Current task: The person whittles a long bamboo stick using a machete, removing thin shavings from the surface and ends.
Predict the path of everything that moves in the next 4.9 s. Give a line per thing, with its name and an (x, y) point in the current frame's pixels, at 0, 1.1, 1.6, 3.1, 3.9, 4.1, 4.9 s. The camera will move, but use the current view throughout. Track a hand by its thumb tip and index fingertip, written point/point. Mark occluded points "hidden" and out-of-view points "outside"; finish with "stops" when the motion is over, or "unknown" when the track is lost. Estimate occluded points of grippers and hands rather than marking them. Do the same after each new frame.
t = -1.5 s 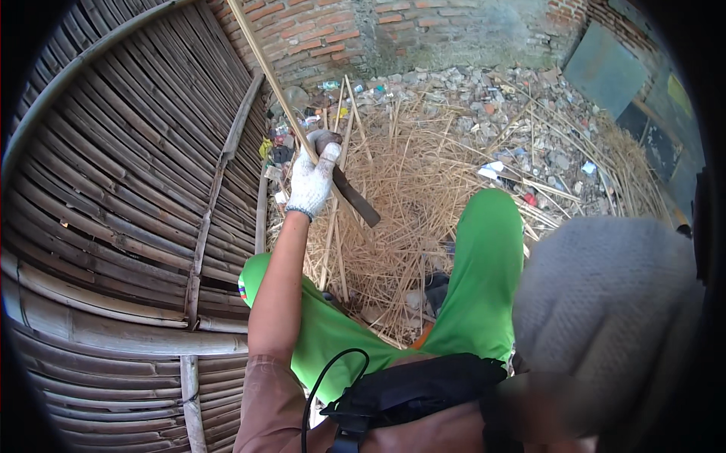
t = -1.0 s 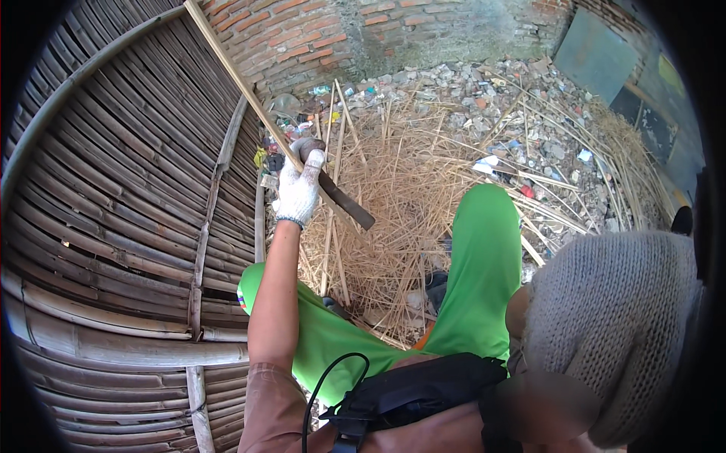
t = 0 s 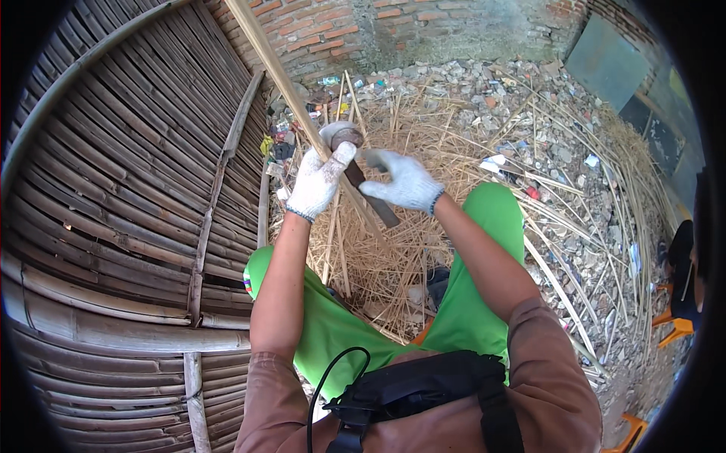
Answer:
machete with curved wooden handle: (363, 187) (426, 207) (433, 204) (430, 227) (422, 198) (423, 154) (364, 188)
long flat bamboo stick: (320, 147) (305, 170) (257, 177) (223, 156) (254, 149) (256, 146) (251, 178)
left hand: (352, 147)/(350, 130) (311, 149)/(312, 139) (230, 142)/(235, 135) (201, 120)/(200, 117) (217, 156)/(222, 147) (235, 148)/(239, 137) (216, 158)/(239, 146)
right hand: (363, 186)/(369, 156) (421, 180)/(428, 184) (439, 170)/(447, 180) (442, 225)/(449, 219) (452, 220)/(453, 215) (457, 205)/(458, 198) (369, 213)/(369, 215)

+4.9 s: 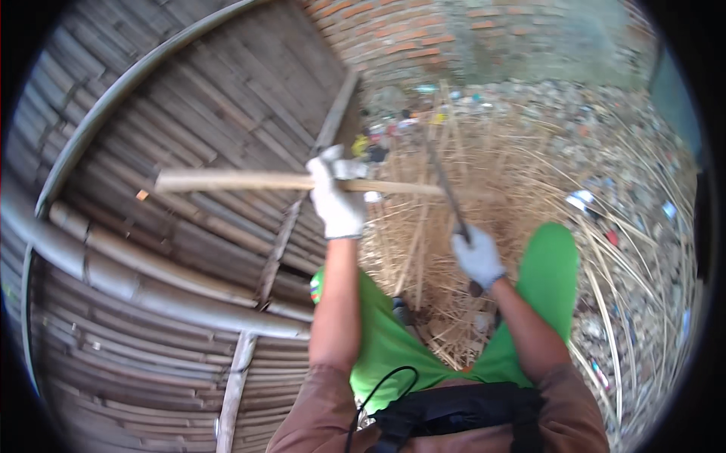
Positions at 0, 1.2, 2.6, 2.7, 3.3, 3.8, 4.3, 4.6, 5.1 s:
machete with curved wooden handle: (455, 208) (607, 195) (629, 215) (630, 214) (614, 212) (618, 217) (617, 215) (618, 219) (620, 221)
long flat bamboo stick: (346, 185) (379, 186) (446, 185) (439, 183) (479, 188) (457, 192) (456, 188) (436, 193) (438, 192)
left hand: (312, 160)/(337, 150) (336, 169)/(360, 149) (363, 172)/(374, 159) (370, 171)/(378, 157) (401, 186)/(408, 166) (399, 187)/(404, 165) (406, 195)/(407, 160) (412, 217)/(413, 165) (407, 214)/(402, 161)
right hand: (455, 235)/(455, 236) (589, 186)/(582, 197) (621, 199)/(616, 208) (619, 198)/(614, 207) (610, 193)/(604, 194) (614, 195)/(606, 200) (612, 194)/(606, 207) stops

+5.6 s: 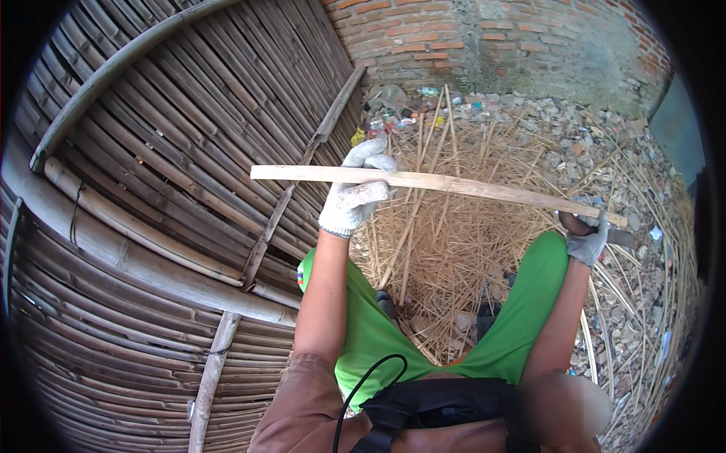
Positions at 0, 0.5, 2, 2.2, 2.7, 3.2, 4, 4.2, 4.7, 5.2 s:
machete with curved wooden handle: (607, 234) (607, 234) hidden hidden hidden hidden (548, 186) (495, 202) (487, 220) (490, 221)
long flat bamboo stick: (445, 183) (451, 176) (438, 182) (442, 183) (435, 184) (452, 184) (418, 156) stops
left hand: (381, 192)/(378, 144) (303, 171)/(291, 140) (285, 158)/(293, 157) (288, 159)/(295, 158) (292, 159)/(298, 157) (315, 161)/(326, 164) (436, 196)/(433, 186) (444, 256)/(444, 239) (524, 366)/(536, 347) (515, 375)/(526, 356)
right hand: (604, 210)/(599, 221) (604, 209)/(598, 217) (609, 216)/(598, 223) (608, 216)/(602, 212) (614, 219)/(604, 207) (611, 218)/(605, 207) (524, 193)/(525, 189) (486, 221)/(487, 220) (478, 234)/(478, 238) (481, 233)/(481, 239)

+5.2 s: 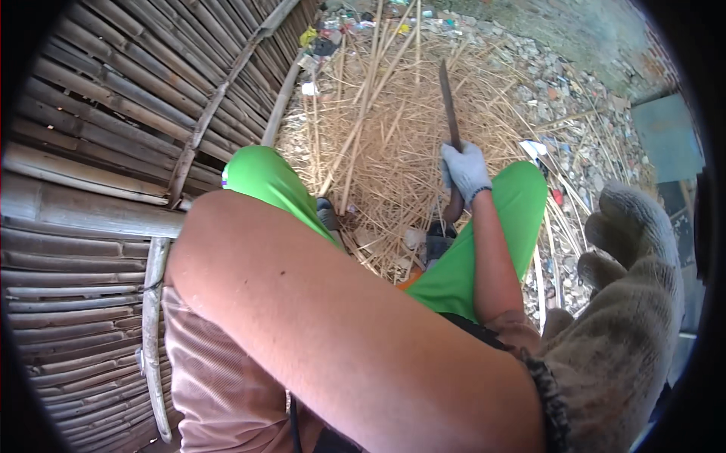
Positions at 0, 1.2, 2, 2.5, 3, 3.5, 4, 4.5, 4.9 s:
machete with curved wooden handle: (455, 134) (444, 136) (409, 205) (408, 179) (423, 162) (500, 210) (413, 180) (406, 193) (412, 195)
thin bamboo sliver: hidden hidden hidden hidden hidden (533, 253) (528, 269) stops
left hand: (503, 336)/(518, 313) (511, 209)/(521, 194) (372, 165)/(384, 139) (419, 161)/(435, 149) (416, 149)/(430, 138) (504, 300)/(519, 233) (385, 173)/(412, 147) (386, 188)/(402, 173) (391, 188)/(408, 174)
right hand: (443, 145)/(442, 151) (442, 150)/(442, 155) (399, 173)/(394, 181) (412, 139)/(397, 144) (550, 229)/(546, 232) (520, 265)/(522, 265) (533, 277)/(536, 278) (547, 278)/(555, 276) (549, 288)/(554, 288)

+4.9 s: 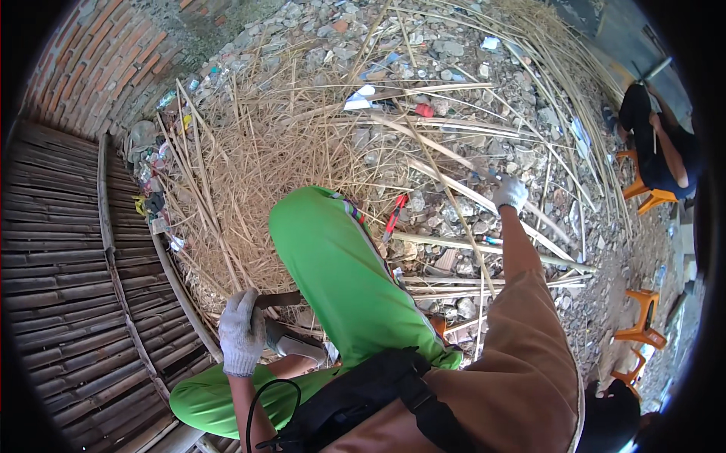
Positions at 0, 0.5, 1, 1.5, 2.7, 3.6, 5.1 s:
machete with curved wooden handle: (272, 300) (267, 318) (207, 342) (243, 334) (269, 304) (271, 288) (266, 172)
long flat bamboo stick: (471, 166) (509, 227) (364, 46) (186, 238) (141, 308) (52, 256) (165, 275)
left hand: (254, 314)/(252, 292) (258, 333)/(261, 321) (184, 332)/(156, 315) (231, 314)/(193, 290) (150, 309)/(155, 304) (36, 294)/(34, 285) (168, 285)/(177, 280)
right hand: (498, 188)/(503, 183) (555, 237)/(560, 231) (449, 77)/(443, 52) (206, 263)/(203, 251) (256, 313)/(254, 286) (271, 285)/(271, 280) (269, 216)/(265, 203)

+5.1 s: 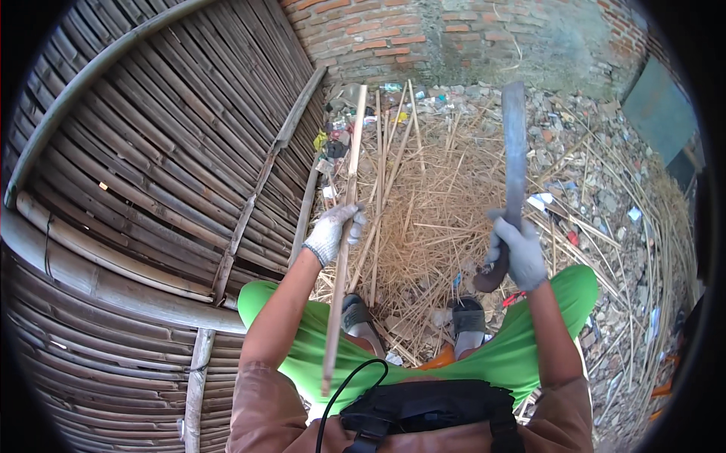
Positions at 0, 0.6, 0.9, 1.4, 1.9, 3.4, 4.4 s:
machete with curved wooden handle: (514, 198) (462, 250) (436, 243) (425, 254) (418, 256) (420, 251) (486, 220)
long flat bamboo stick: (351, 198) (376, 220) (390, 229) (392, 247) (398, 260) (401, 265) (415, 266)
left hand: (354, 206)/(362, 210) (370, 235)/(376, 237) (381, 248)/(386, 247) (389, 271)/(378, 273) (393, 281)/(385, 279) (397, 283)/(388, 291) (393, 302)/(384, 305)
right hand: (499, 223)/(493, 215) (454, 270)/(453, 274) (444, 270)/(446, 248) (444, 271)/(450, 271) (443, 271)/(448, 266) (444, 269)/(448, 266) (485, 237)/(487, 246)

